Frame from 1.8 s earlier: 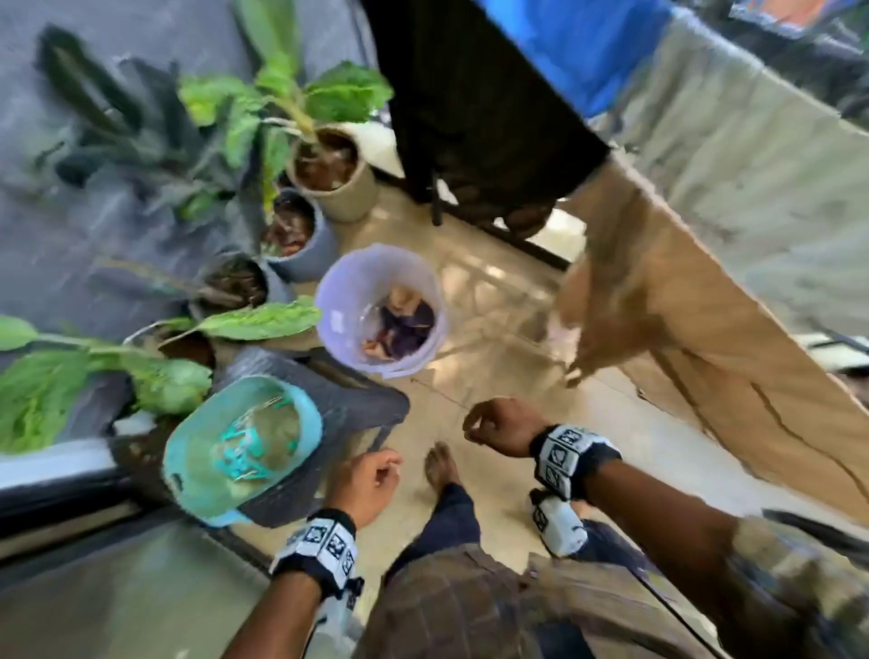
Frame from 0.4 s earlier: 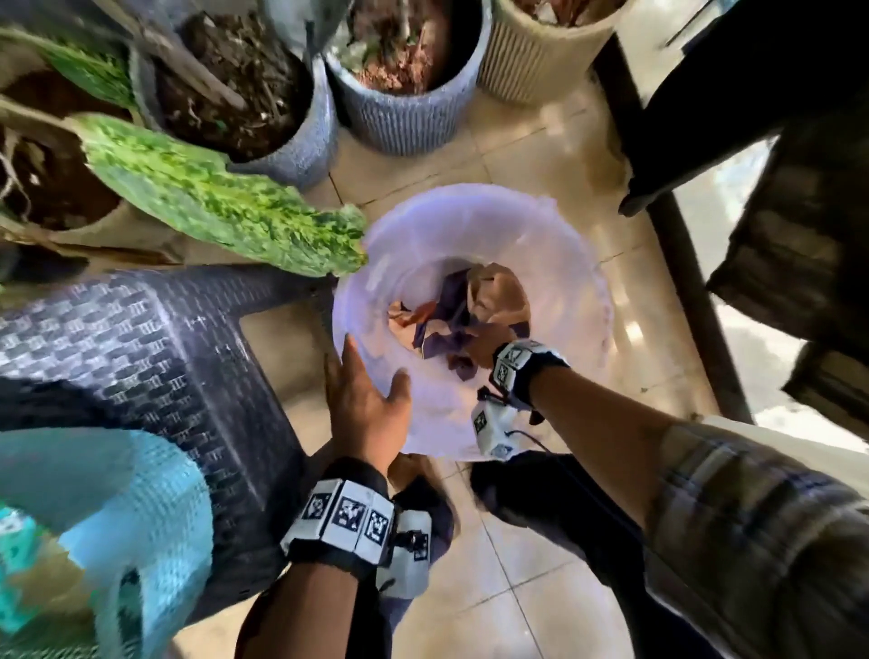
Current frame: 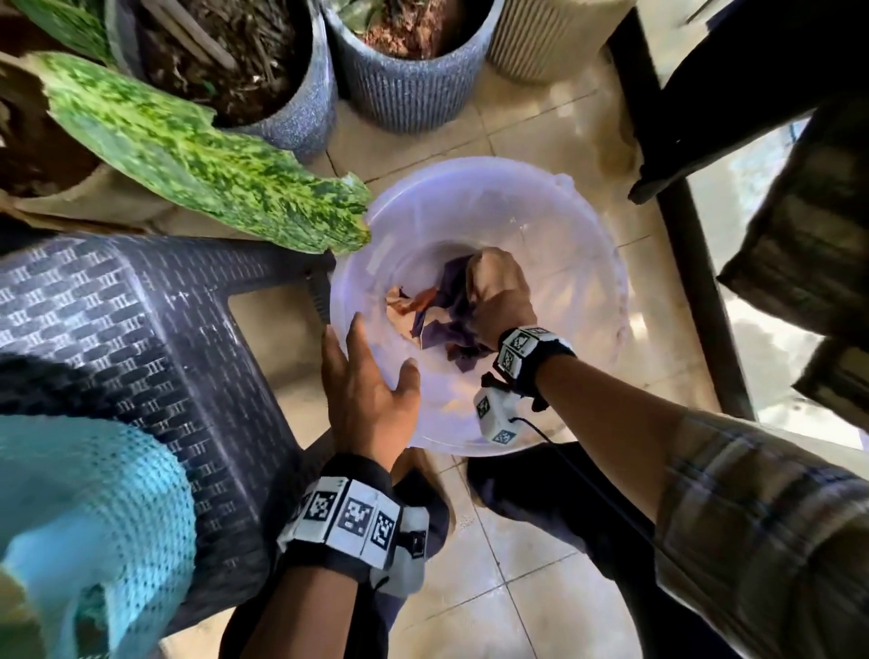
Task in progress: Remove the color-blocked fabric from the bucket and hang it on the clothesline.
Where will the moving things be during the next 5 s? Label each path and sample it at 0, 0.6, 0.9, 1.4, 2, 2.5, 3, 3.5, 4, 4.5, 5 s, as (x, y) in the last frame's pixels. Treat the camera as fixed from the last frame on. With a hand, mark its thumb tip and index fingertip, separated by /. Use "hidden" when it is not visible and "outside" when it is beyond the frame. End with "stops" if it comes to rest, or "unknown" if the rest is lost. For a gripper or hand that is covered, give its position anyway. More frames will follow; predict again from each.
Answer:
orange and purple color-blocked fabric: (451, 307) (674, 361) hidden hidden hidden hidden hidden hidden hidden hidden hidden
left hand: (406, 363)/(360, 317) (625, 475)/(614, 410) unknown
right hand: (473, 318)/(474, 298) (685, 444)/(641, 410) unknown

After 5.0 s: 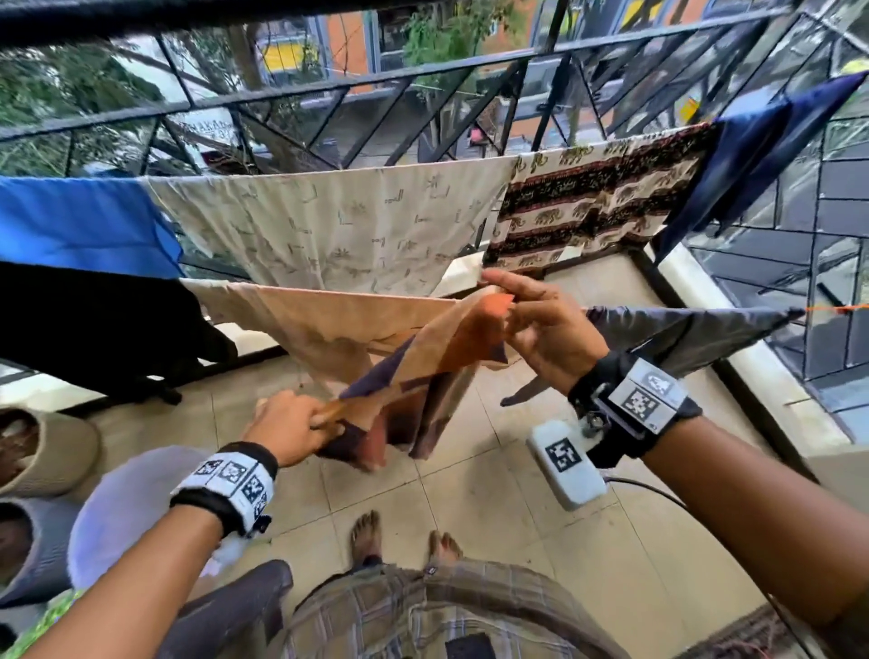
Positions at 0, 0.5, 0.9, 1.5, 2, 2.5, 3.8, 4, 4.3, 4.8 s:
orange and purple color-blocked fabric: (418, 374) (425, 350) (459, 393) (641, 435) outside outside outside outside outside outside
left hand: (340, 427)/(316, 434) (299, 349)/(297, 355) (304, 380)/(311, 376) (568, 357)/(579, 356) (811, 336)/(788, 349) outside (808, 330)/(799, 318) (802, 325)/(802, 319) (793, 317)/(791, 317) (818, 302)/(840, 293)
right hand: (508, 326)/(484, 280) (576, 310)/(567, 310) (619, 366)/(597, 364) outside/(866, 471) outside outside outside outside outside outside

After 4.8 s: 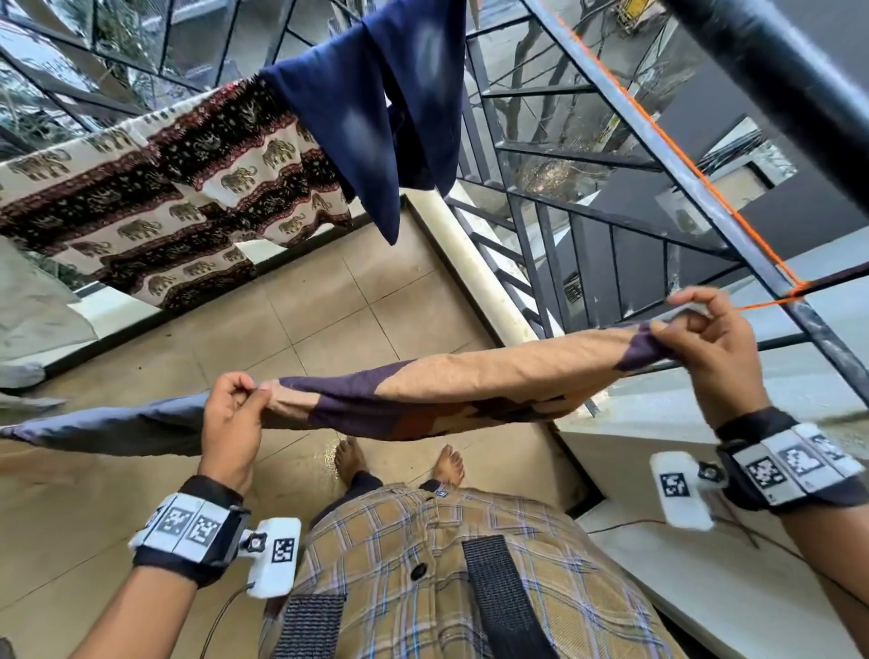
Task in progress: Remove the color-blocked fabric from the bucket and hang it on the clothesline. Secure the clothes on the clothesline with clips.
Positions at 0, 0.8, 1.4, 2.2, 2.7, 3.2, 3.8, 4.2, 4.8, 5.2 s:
orange and purple color-blocked fabric: (455, 387) (477, 378) (478, 369) (490, 370) (478, 375) (464, 404) hidden hidden hidden hidden
left hand: (263, 388)/(256, 385) (317, 389)/(318, 375) (308, 406)/(310, 394) (314, 382)/(314, 377) (299, 397)/(313, 384) (108, 541)/(112, 536) outside outside outside outside
right hand: (655, 321)/(678, 299) (650, 330)/(641, 325) (679, 340)/(681, 337) (647, 331)/(647, 322) (606, 300)/(609, 300) (256, 408)/(265, 402) outside outside outside outside

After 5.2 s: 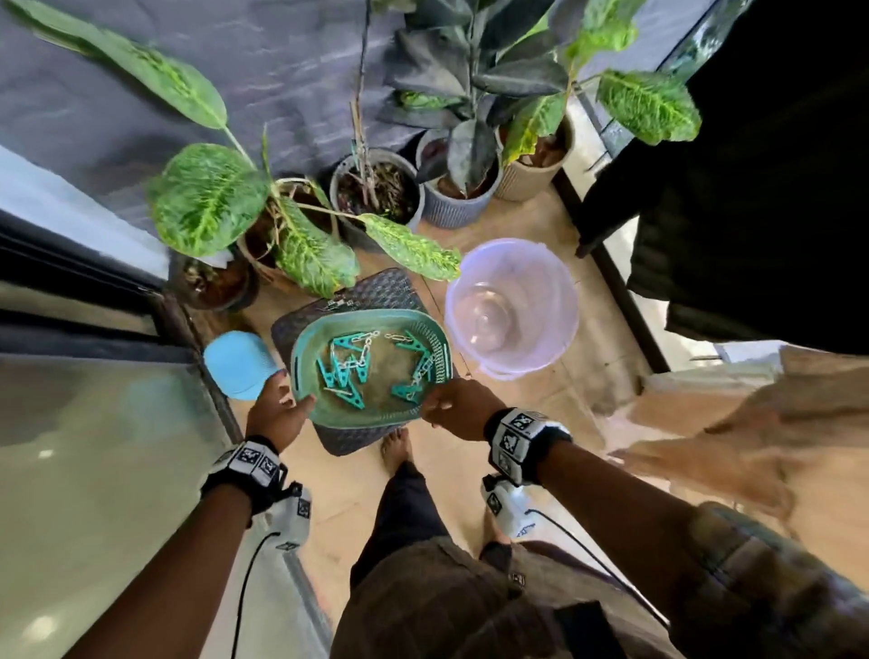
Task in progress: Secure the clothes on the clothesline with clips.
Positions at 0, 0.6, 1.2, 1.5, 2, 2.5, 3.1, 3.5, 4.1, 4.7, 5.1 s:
green plastic clip basket: (371, 368) (434, 343) (642, 319) (652, 324) (609, 314) (604, 336) (759, 327) (858, 250) (849, 156) (832, 152) (836, 147)
teal clothes clip: hidden hidden hidden (581, 291) (590, 303) (643, 327) outside outside outside outside outside
left hand: (309, 401)/(287, 377) (373, 361)/(368, 339) (588, 326)/(591, 316) (591, 332)/(600, 326) (543, 324)/(546, 303) (536, 326)/(548, 293) (756, 286)/(782, 254) (851, 194)/outside (833, 92)/outside (816, 80)/(859, 50) (823, 72)/(867, 40)
right hand: (428, 413)/(423, 418) (493, 372)/(486, 373) (600, 293)/(585, 260) (580, 305)/(579, 290) (590, 307)/(606, 285) (648, 319)/(638, 306) outside outside outside outside outside

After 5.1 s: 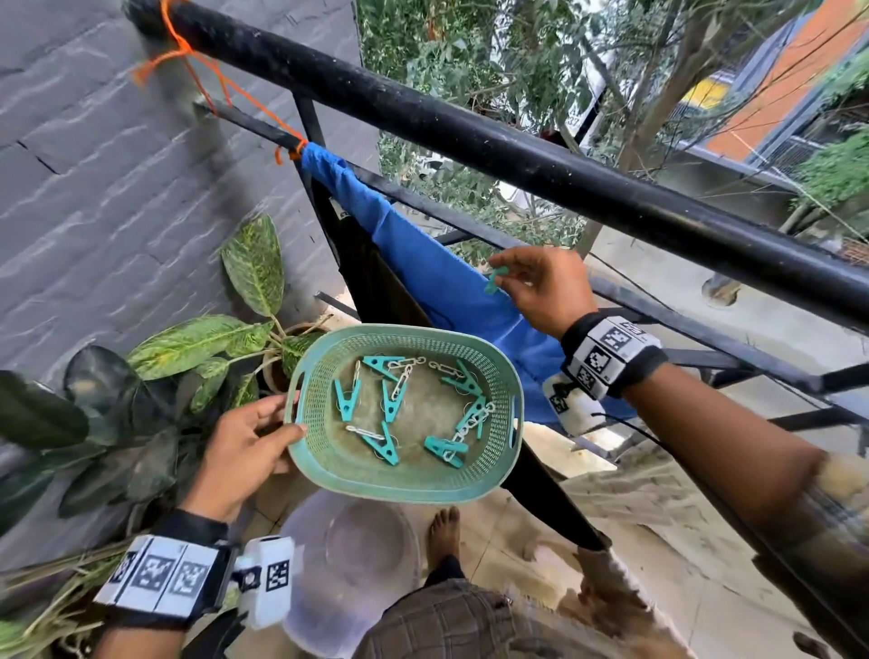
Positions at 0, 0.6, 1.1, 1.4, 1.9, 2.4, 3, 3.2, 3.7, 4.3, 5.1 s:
green plastic clip basket: (405, 412) (406, 410) (496, 453) (618, 555) outside outside outside outside outside outside outside
teal clothes clip: (346, 399) (346, 399) (346, 399) (346, 399) (346, 399) hidden hidden hidden hidden outside outside
left hand: (300, 430)/(311, 395) (300, 427)/(310, 391) (389, 459)/(396, 435) (490, 551)/(514, 533) outside outside outside outside outside outside outside
right hand: (496, 277)/(490, 261) (485, 287)/(498, 226) (524, 434)/(505, 411) (588, 587)/(559, 535) outside/(554, 626) outside outside outside outside outside outside

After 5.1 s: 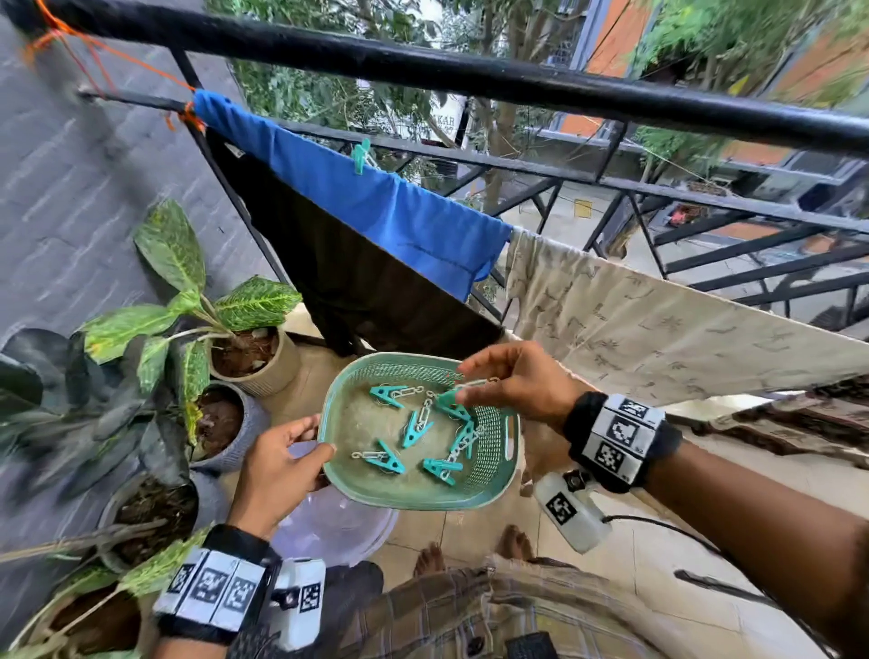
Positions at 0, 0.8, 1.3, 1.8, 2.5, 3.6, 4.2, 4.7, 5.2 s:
green plastic clip basket: (421, 431) (579, 349) (628, 338) (630, 347) (638, 339) (664, 318) (667, 319) (683, 345) (692, 385)
teal clothes clip: (452, 401) (691, 262) (682, 277) (689, 279) (692, 275) (701, 284) (708, 284) stops
left hand: (331, 446)/(334, 423) (512, 337)/(489, 320) (552, 337)/(553, 306) (555, 348)/(547, 324) (557, 342)/(567, 314) (590, 321)/(601, 293) (590, 321)/(600, 293) (618, 330)/(595, 318) (614, 369)/(593, 353)
right hand: (464, 394)/(466, 379) (694, 268)/(700, 265) (686, 274)/(679, 272) (693, 284)/(682, 277) (695, 287)/(688, 263) (694, 296)/(698, 281) (728, 270)/(728, 252) (638, 319)/(631, 311) (640, 358)/(616, 349)

